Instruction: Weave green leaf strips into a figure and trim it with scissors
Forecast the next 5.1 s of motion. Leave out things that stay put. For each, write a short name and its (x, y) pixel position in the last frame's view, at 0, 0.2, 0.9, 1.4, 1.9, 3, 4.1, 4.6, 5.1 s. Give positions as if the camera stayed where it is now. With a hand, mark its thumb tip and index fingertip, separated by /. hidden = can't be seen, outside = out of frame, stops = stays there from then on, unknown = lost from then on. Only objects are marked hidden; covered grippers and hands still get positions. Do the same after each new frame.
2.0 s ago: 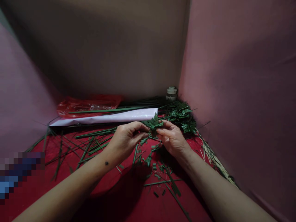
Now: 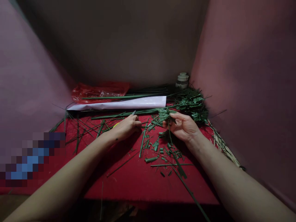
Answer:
left hand: (141, 129)/(140, 131) (140, 129)/(139, 131) (152, 113)/(155, 109) (156, 116)/(160, 116) (156, 119)/(161, 117) (154, 124)/(158, 118) (155, 122)/(155, 121) (157, 124)/(156, 123) (155, 125)/(156, 126)
right hand: (170, 116)/(173, 114) (169, 117)/(170, 115) (166, 118)/(166, 116) (164, 119)/(164, 114) (163, 119)/(163, 115) (163, 116)/(164, 113) (161, 118)/(161, 114) (161, 118)/(160, 116) (160, 119)/(160, 117)

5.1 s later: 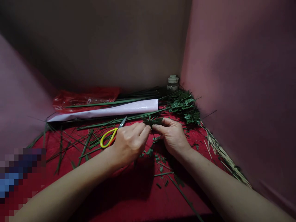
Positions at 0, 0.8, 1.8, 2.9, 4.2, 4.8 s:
woven green leaf figure: (151, 122) (152, 122) (154, 119) (150, 124) (148, 127) (147, 128)
left hand: (147, 133)/(148, 133) (147, 132)/(146, 135) (150, 153)/(156, 148) (151, 133)/(145, 142) (148, 135)/(145, 142) (145, 135)/(144, 142)
right hand: (152, 126)/(152, 123) (155, 123)/(157, 120) (159, 120)/(164, 120) (153, 125)/(155, 123) (150, 129)/(150, 128) (150, 131)/(149, 128)

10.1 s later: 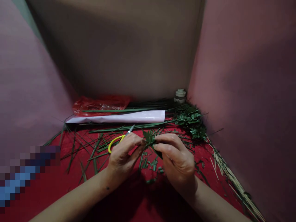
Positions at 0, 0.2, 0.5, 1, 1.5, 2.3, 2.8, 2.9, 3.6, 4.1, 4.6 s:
woven green leaf figure: (149, 139) (149, 140) (149, 141) (151, 141) (150, 144) (151, 142) (151, 143) (150, 143) (150, 142) (150, 144) (148, 145)
left hand: (144, 147)/(147, 148) (143, 147)/(146, 149) (143, 148)/(147, 149) (145, 147)/(147, 149) (144, 149)/(146, 152) (147, 149)/(147, 152) (146, 150)/(146, 152) (145, 150)/(145, 152) (147, 148)/(146, 151) (147, 147)/(145, 150) (144, 150)/(143, 153)
right hand: (162, 149)/(153, 149) (161, 149)/(152, 152) (158, 148)/(155, 148) (154, 144)/(156, 141) (153, 147)/(154, 145) (153, 147)/(154, 146) (153, 148)/(153, 147) (153, 148)/(153, 147) (152, 148)/(153, 147) (155, 148)/(152, 149) (159, 155)/(149, 153)

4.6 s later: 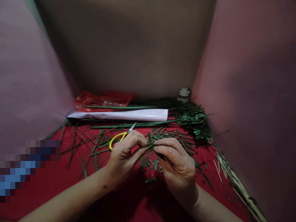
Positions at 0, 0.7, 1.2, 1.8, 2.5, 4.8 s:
woven green leaf figure: (151, 144) (152, 141) (156, 136) (161, 134) (160, 135) (153, 146)
left hand: (147, 148)/(146, 152) (147, 147)/(148, 149) (149, 149)/(152, 151) (129, 136)/(126, 136) (138, 148)/(138, 150) (143, 147)/(150, 146)
right hand: (163, 155)/(153, 152) (160, 150)/(157, 149) (160, 141)/(163, 138) (167, 136)/(170, 133) (166, 136)/(169, 135) (156, 150)/(161, 141)

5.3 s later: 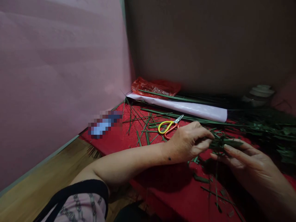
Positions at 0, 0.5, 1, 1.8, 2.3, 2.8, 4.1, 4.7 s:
woven green leaf figure: (219, 145) (217, 141) (218, 142) (218, 142) (217, 141) (217, 142) (216, 142) (226, 137)
left hand: (213, 141)/(214, 142) (211, 141)/(212, 144) (210, 142)/(211, 144) (210, 147)/(210, 146) (209, 146)/(210, 145) (211, 151)/(211, 150) (209, 146)/(210, 147) (214, 144)/(217, 148)
right hand: (226, 146)/(228, 141) (223, 145)/(222, 141) (224, 145)/(222, 142) (223, 147)/(221, 144) (222, 147)/(221, 144) (223, 147)/(222, 143) (219, 147)/(220, 145) (241, 155)/(230, 149)

